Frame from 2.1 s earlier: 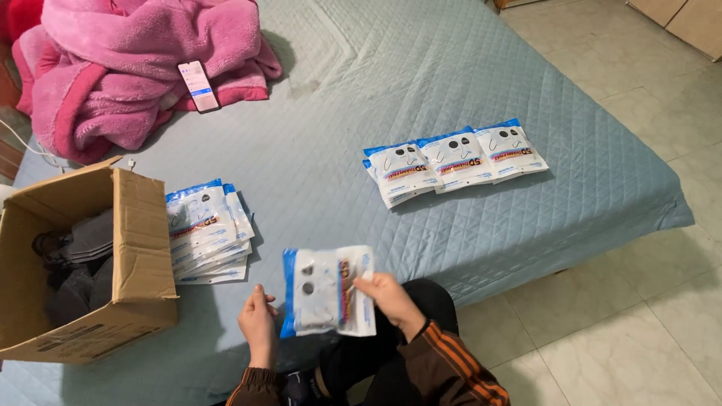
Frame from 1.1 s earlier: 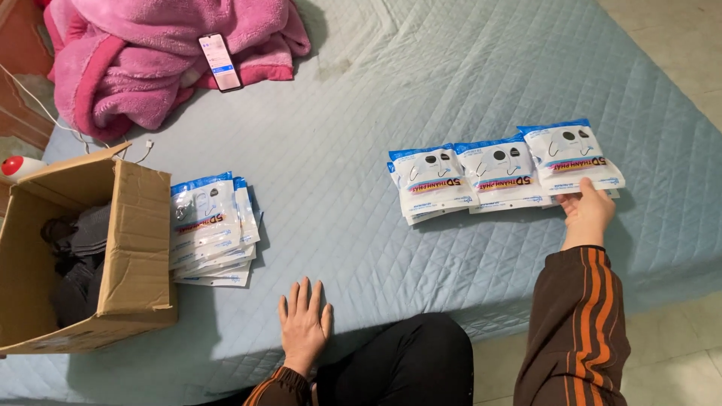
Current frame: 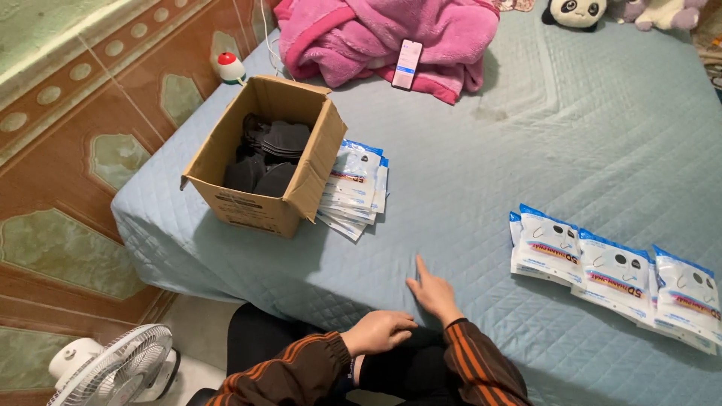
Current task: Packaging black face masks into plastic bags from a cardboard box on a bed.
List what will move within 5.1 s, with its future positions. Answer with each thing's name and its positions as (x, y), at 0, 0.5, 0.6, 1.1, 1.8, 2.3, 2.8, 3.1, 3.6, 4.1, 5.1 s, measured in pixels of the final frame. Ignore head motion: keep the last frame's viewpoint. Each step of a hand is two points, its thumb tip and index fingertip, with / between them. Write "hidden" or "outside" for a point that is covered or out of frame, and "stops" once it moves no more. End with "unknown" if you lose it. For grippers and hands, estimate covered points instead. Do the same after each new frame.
stack of black face masks: hidden hidden hidden hidden (288, 157) (403, 268) (429, 299) (433, 295) (439, 296) (439, 297) (476, 294)
left hand: (405, 336)/(411, 328) (304, 175)/(307, 171) (302, 173)/(297, 166) (305, 199)/(302, 181) (284, 154)/(279, 134) (392, 258)/(386, 241) (420, 292)/(414, 280) (422, 292)/(407, 270) (422, 297)/(419, 274) (411, 289)/(408, 287) (390, 290)/(388, 275)
right hand: (410, 281)/(420, 256) (385, 278)/(386, 262) (386, 277)/(387, 261) (387, 277)/(386, 262) (386, 276)/(383, 263) (434, 289)/(394, 293) (444, 295)/(431, 288) (447, 290)/(430, 287) (448, 289)/(432, 289) (450, 288)/(431, 289) (492, 282)/(470, 280)

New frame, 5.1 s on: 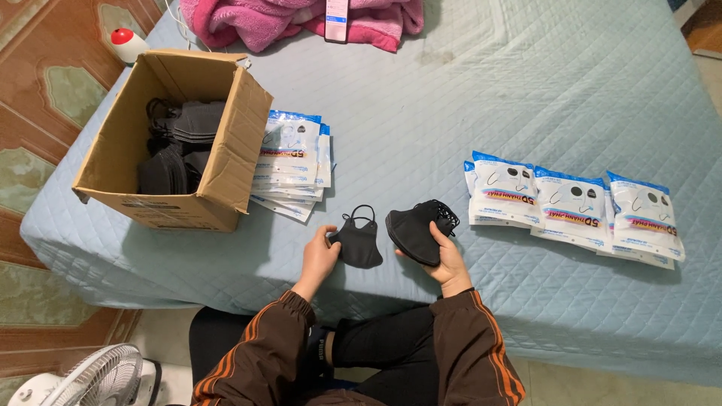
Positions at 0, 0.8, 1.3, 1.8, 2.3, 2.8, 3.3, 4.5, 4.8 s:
stack of black face masks: (420, 232) (411, 233) (402, 240) (400, 239) (408, 237) (407, 237) (413, 230) (419, 223) (417, 224)
black face mask: hidden hidden hidden hidden (376, 233) (379, 230) (365, 210) (356, 242) (356, 242)
left hand: (338, 246)/(334, 232) (370, 263)/(366, 235) (378, 249)/(366, 224) (369, 248)/(366, 246) (350, 240)/(350, 233) (351, 236)/(349, 231) (337, 217)/(333, 211) (356, 269)/(356, 235) (359, 268)/(355, 241)
right hand: (432, 218)/(413, 221) (421, 227)/(407, 226) (408, 238)/(401, 230) (406, 239)/(399, 232) (406, 237)/(400, 229) (407, 236)/(400, 227) (412, 232)/(409, 223) (424, 224)/(420, 220) (422, 226)/(418, 222)

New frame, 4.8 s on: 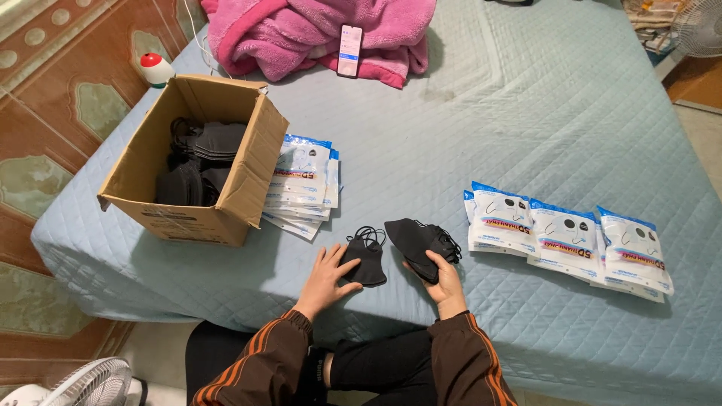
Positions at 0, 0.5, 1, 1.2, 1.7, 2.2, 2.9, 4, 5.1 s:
stack of black face masks: (421, 247) (414, 249) (415, 250) (415, 248) (413, 249) (413, 252) (424, 264) (419, 279) (403, 270)
left hand: (363, 287)/(361, 261) (365, 284)/(360, 258) (367, 282)/(359, 255) (361, 289)/(347, 251) (335, 354)/(340, 343) (312, 345)/(299, 355) (310, 345)/(297, 353) (292, 388)/(280, 387) (305, 355)/(296, 366)
right hand: (425, 249)/(422, 245) (420, 252)/(417, 247) (422, 253)/(420, 246) (422, 252)/(421, 244) (424, 256)/(414, 249) (424, 258)/(414, 252) (430, 265)/(427, 259) (423, 284)/(422, 274) (409, 278)/(398, 267)

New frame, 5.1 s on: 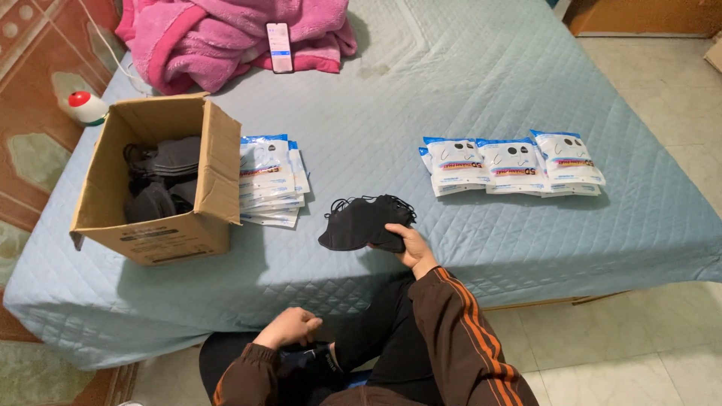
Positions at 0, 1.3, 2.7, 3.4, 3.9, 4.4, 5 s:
stack of black face masks: (381, 222) (395, 207) (376, 221) (379, 220) (383, 218) (377, 220) (375, 223)
black face mask: hidden (341, 207) (347, 237) stops
left hand: (317, 323)/(312, 336) (321, 214)/(321, 204) (336, 235)/(328, 224) stops
right hand: (389, 226)/(377, 221) (393, 200)/(389, 204) (378, 220)/(378, 216) (384, 222)/(377, 219) (389, 220)/(382, 216) (384, 223)/(370, 217) (381, 225)/(369, 224)

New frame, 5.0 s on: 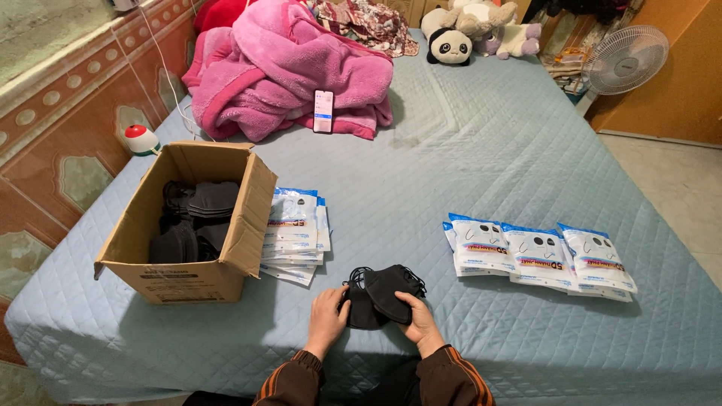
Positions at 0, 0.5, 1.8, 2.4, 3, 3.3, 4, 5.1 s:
stack of black face masks: (393, 291) (392, 291) (402, 287) (393, 291) (419, 289) (425, 282) (388, 296) (394, 294)
black face mask: (362, 307) (362, 307) (362, 307) (362, 309) (356, 292) (363, 274) (361, 309) (361, 309)
left hand: (348, 303)/(346, 287) (348, 302)/(346, 287) (347, 303)/(344, 285) (351, 318)/(342, 304) (343, 280)/(340, 259) (342, 277)/(335, 265) (357, 291)/(347, 272) (343, 292)/(346, 284)
right hand: (399, 295)/(386, 291) (399, 295)/(385, 291) (409, 292)/(400, 285) (401, 294)/(392, 291) (420, 284)/(417, 283) (431, 279)/(426, 280) (389, 298)/(382, 291) (395, 294)/(392, 290)

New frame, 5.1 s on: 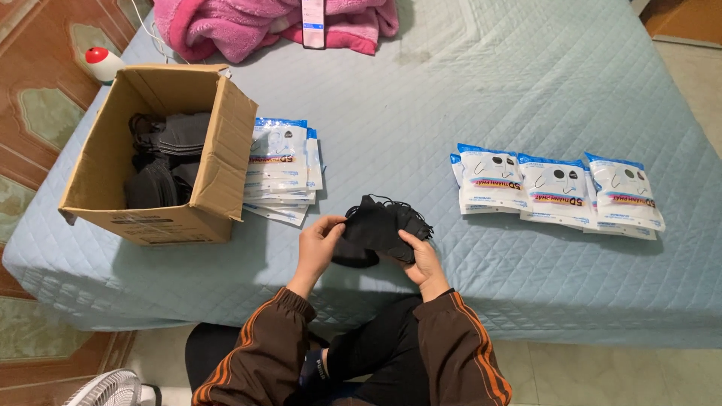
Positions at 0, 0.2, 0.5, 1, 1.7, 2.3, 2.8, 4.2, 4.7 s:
stack of black face masks: (397, 231) (408, 227) (420, 221) (415, 222) (399, 227) (391, 230) (396, 228) (414, 226) (416, 226)
black face mask: (369, 226) (363, 215) (356, 233) (355, 240) (352, 247) (352, 247) (352, 247) (352, 247) hidden
black face mask: hidden hidden hidden hidden hidden hidden hidden (364, 217) (355, 237)
left hand: (343, 229)/(346, 221) (333, 221)/(335, 215) (331, 236)/(333, 230) (330, 244)/(333, 236) (361, 269)/(344, 222) (362, 264)/(342, 222) (344, 239)/(334, 214) (335, 223)/(338, 214) (331, 240)/(332, 231)
right hand: (398, 231)/(396, 227) (406, 227)/(404, 221) (427, 219)/(424, 220) (422, 219)/(419, 221) (405, 231)/(406, 226) (392, 235)/(395, 223) (399, 234)/(403, 222) (411, 221)/(411, 220) (416, 220)/(416, 223)

